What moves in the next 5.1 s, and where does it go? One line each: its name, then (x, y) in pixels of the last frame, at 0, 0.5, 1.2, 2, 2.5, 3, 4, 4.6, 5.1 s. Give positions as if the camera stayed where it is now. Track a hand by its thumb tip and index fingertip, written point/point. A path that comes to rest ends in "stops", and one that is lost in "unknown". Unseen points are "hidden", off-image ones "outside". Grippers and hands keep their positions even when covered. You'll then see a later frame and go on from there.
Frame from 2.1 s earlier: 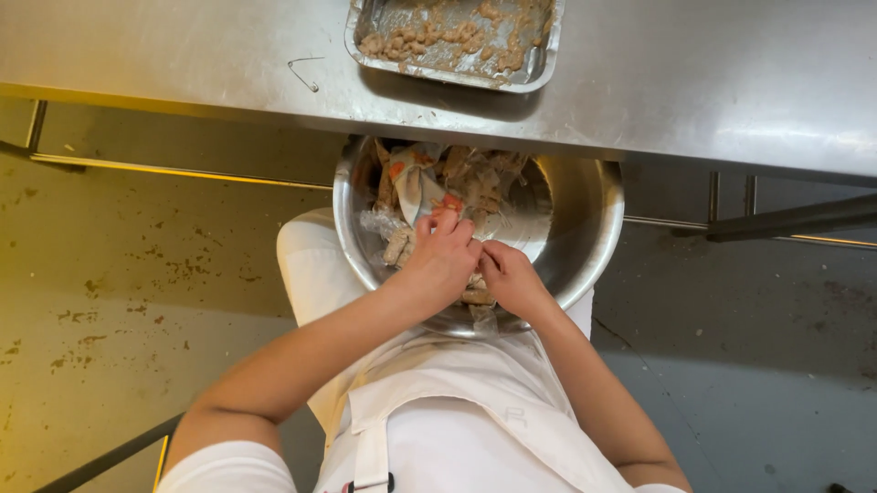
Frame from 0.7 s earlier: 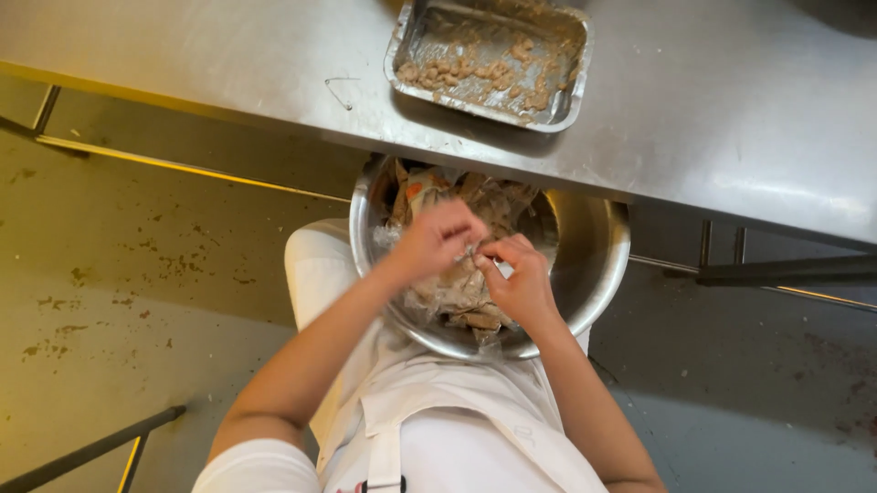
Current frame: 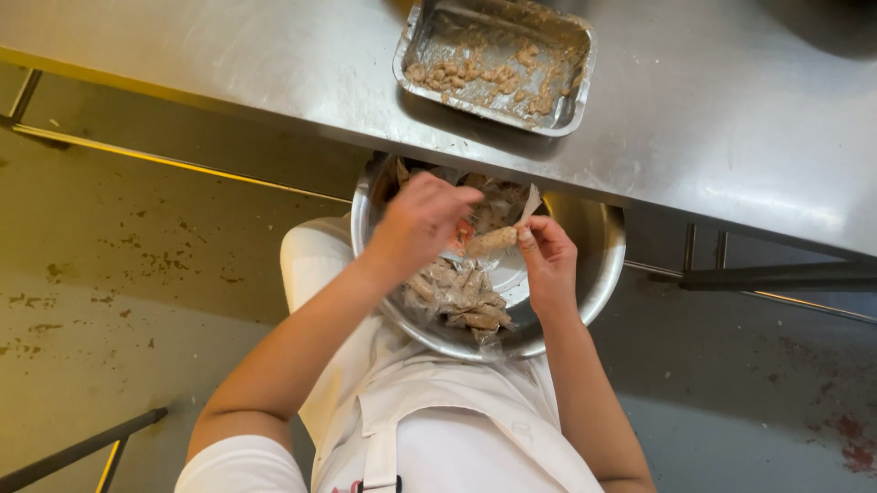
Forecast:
white cloth with orange print: (460, 236) (460, 236) (460, 236) (460, 236) (442, 200) (482, 232) (448, 198) stops
small sausage in clear casing: (492, 241) (514, 244) (498, 272) (496, 287) (506, 288) (490, 258) hidden hidden hidden
small sausage in clear casing: hidden hidden hidden hidden hidden hidden (486, 274) (491, 300) (493, 288)
left hand: (457, 203)/(475, 201) (494, 213)/(509, 214) (494, 272)/(499, 267) (491, 280)/(489, 281) (473, 251)/(475, 245) (482, 210)/(485, 218) (501, 233)/(509, 233) (452, 192)/(457, 192) (488, 277)/(486, 271)
right hand: (521, 228)/(517, 228) (525, 240)/(522, 237) (494, 271)/(494, 267) (496, 283)/(492, 276) (509, 267)/(499, 267) (499, 242)/(494, 244) (503, 244)/(494, 246) (496, 276)/(485, 283) (498, 279)/(491, 285)

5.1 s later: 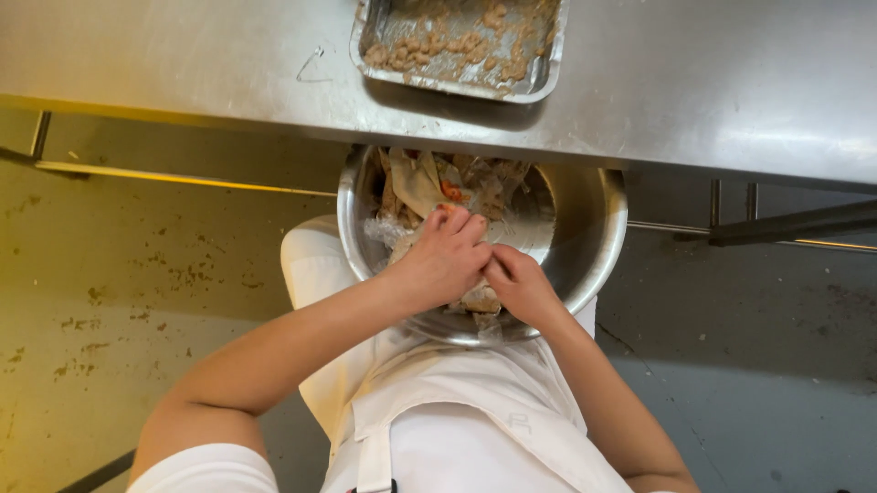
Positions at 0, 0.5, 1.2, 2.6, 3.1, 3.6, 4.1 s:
white cloth with orange print: (418, 183) (418, 183) (418, 183) (418, 183) (418, 183) (451, 208) (400, 194)
small sausage in clear casing: (485, 271) (555, 262) (498, 230) (472, 277) (491, 268) (466, 252) (459, 226)
left hand: (478, 261)/(474, 255) (395, 85)/(418, 33) (497, 237)/(494, 210) (466, 272)/(470, 264) (485, 211)/(485, 209) (475, 213)/(477, 210) (459, 239)/(459, 208)
right hand: (491, 262)/(485, 268) (557, 243)/(544, 250) (518, 205)/(512, 214) (478, 266)/(481, 258) (493, 241)/(483, 243) (480, 224)/(474, 228) (481, 241)/(469, 230)

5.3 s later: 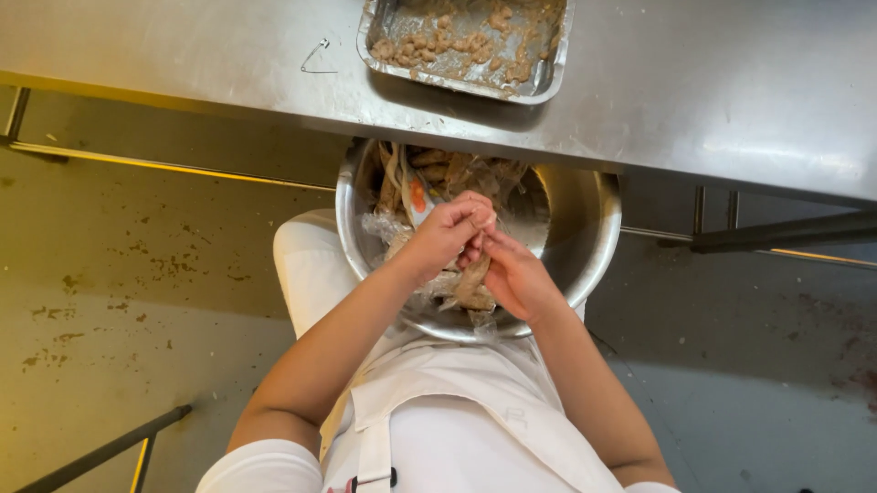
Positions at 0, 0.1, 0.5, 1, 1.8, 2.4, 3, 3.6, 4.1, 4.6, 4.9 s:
white cloth with orange print: (414, 193) (414, 193) (414, 193) (414, 193) (414, 193) (414, 193) (414, 193) (414, 193) (479, 206) (463, 202) (444, 192)
small sausage in clear casing: (471, 279) (473, 284) (489, 271) (481, 271) (549, 252) (468, 244) (465, 259) (479, 257) (496, 237) (466, 234) (460, 227)
left hand: (489, 214)/(495, 228) (476, 199)/(479, 214) (463, 212)/(480, 196) (475, 258)/(479, 249) (395, 146)/(412, 101) (466, 219)/(471, 219) (460, 257)/(459, 250) (474, 247)/(477, 243) (482, 228)/(478, 212) (469, 215)/(466, 203) (433, 191)/(433, 180)
right hand: (485, 243)/(476, 243) (483, 250)/(475, 255) (490, 243)/(479, 256) (487, 255)/(476, 265) (533, 240)/(529, 246) (470, 239)/(470, 232) (474, 255)/(475, 245) (481, 253)/(474, 246) (496, 224)/(491, 222) (471, 224)/(466, 229) (466, 220)/(459, 226)

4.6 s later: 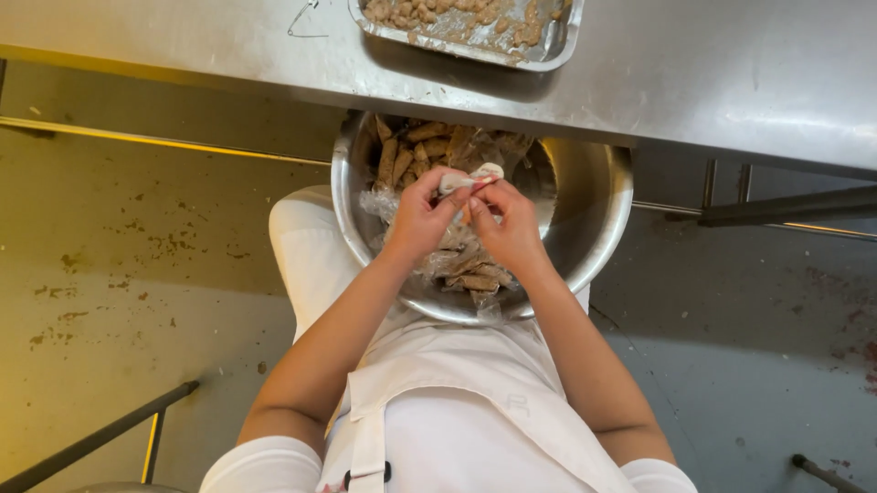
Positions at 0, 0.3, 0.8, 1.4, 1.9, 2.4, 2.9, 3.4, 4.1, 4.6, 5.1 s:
white cloth with orange print: (463, 179) (443, 167) (409, 163) (409, 163) (409, 163) (409, 163) (409, 163) (409, 163) (409, 163) (409, 163) (454, 189)
small sausage in clear casing: (467, 212) (460, 205) outside hidden hidden hidden hidden hidden hidden hidden hidden
small sausage in clear casing: hidden hidden hidden (494, 243) (493, 260) (508, 226) (550, 238) (469, 225) (471, 243) (475, 243) (491, 231)
left hand: (470, 191)/(467, 179) (431, 166)/(430, 155) (412, 21)/outside (501, 184)/(511, 190) (441, 163)/(458, 149) (486, 223)/(488, 212) (364, 84)/(388, 25) (455, 207)/(466, 214) (466, 233)/(464, 227) (473, 228)/(473, 222) (458, 201)/(453, 178)
right hand: (472, 201)/(467, 206) (467, 197)/(459, 203) (461, 281)/(462, 267) (501, 204)/(491, 194) (493, 231)/(483, 243) (511, 226)/(508, 233) (542, 221)/(526, 229) (483, 201)/(478, 201) (478, 231)/(478, 219) (478, 229)/(471, 226) (494, 205)/(487, 205)

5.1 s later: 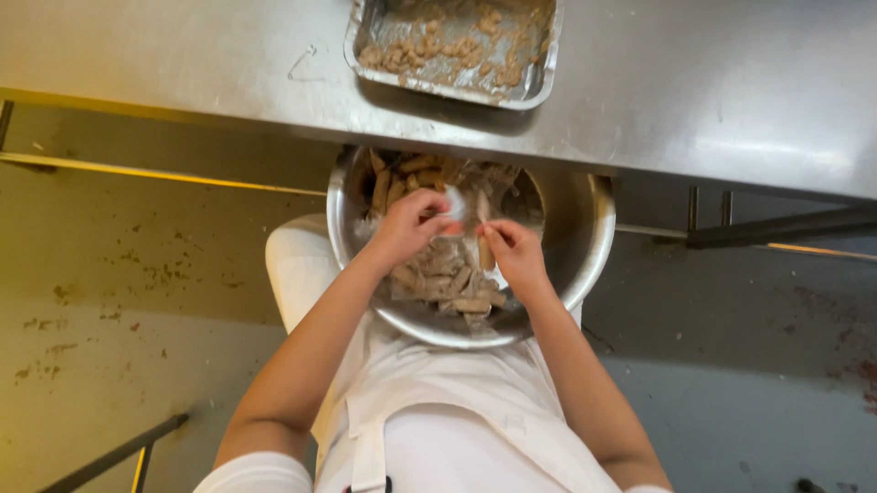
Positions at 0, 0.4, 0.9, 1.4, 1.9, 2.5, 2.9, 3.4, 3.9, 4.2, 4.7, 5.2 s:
white cloth with orange print: (449, 208) (444, 194) (409, 187) stops
small sausage in clear casing: (485, 249) (451, 235) hidden hidden hidden hidden hidden hidden hidden hidden hidden hidden
small sausage in clear casing: hidden hidden hidden (511, 231) (477, 277) (481, 261) (603, 262) (477, 237) (470, 238) (467, 256) (467, 264) (496, 254)
left hand: (454, 220)/(449, 199) (441, 194)/(445, 198) (424, 174)/(433, 159) (506, 237)/(513, 241) (458, 175)/(468, 200) (477, 256)/(471, 249) (431, 67)/(450, 52) (480, 232)/(482, 229) (472, 228)/(476, 217) (464, 252)/(466, 250) (463, 254)/(465, 250) (490, 246)/(490, 242)
right hand: (488, 225)/(481, 224) (455, 226)/(449, 231) (475, 294)/(468, 285) (529, 214)/(511, 194) (483, 249)/(470, 257) (488, 249)/(482, 264) (603, 243)/(581, 249) (475, 222)/(476, 222) (477, 241)/(477, 231) (472, 252)/(469, 244) (469, 260)/(472, 252) (498, 248)/(501, 237)

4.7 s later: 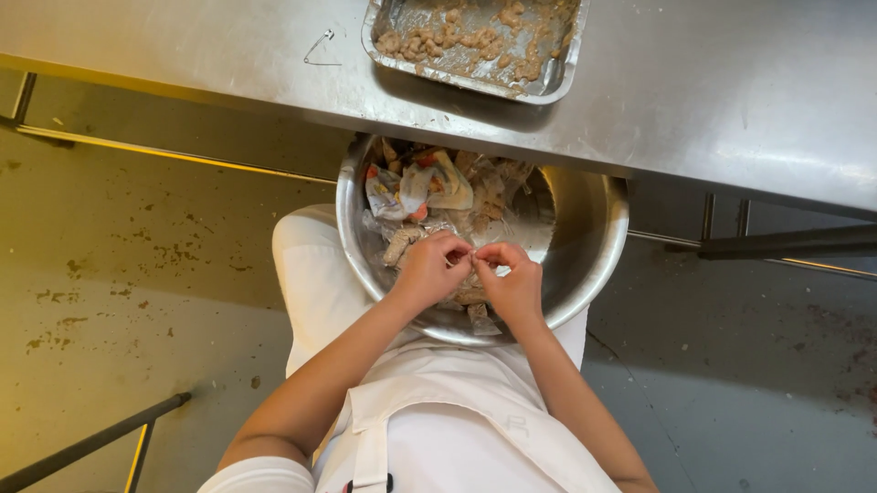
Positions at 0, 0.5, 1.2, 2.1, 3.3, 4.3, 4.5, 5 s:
white cloth with orange print: (415, 186) (415, 186) (418, 180) (383, 196) stops
small sausage in clear casing: (473, 267) (503, 258) (501, 264) (458, 216) hidden hidden hidden hidden
small sausage in clear casing: hidden hidden hidden hidden (473, 279) (466, 256) (484, 260) (484, 221)
left hand: (469, 258)/(472, 253) (497, 250)/(497, 247) (455, 208)/(458, 199) (464, 234)/(465, 187) (478, 178)/(479, 196) (446, 171)/(453, 202) (343, 91)/(338, 71) (430, 172)/(440, 171)
right hand: (476, 264)/(479, 255) (505, 252)/(508, 241) (508, 236)/(495, 239) (482, 221)/(473, 209) (497, 238)/(489, 251) (472, 246)/(453, 255) (484, 255)/(472, 267) (511, 201)/(501, 197)

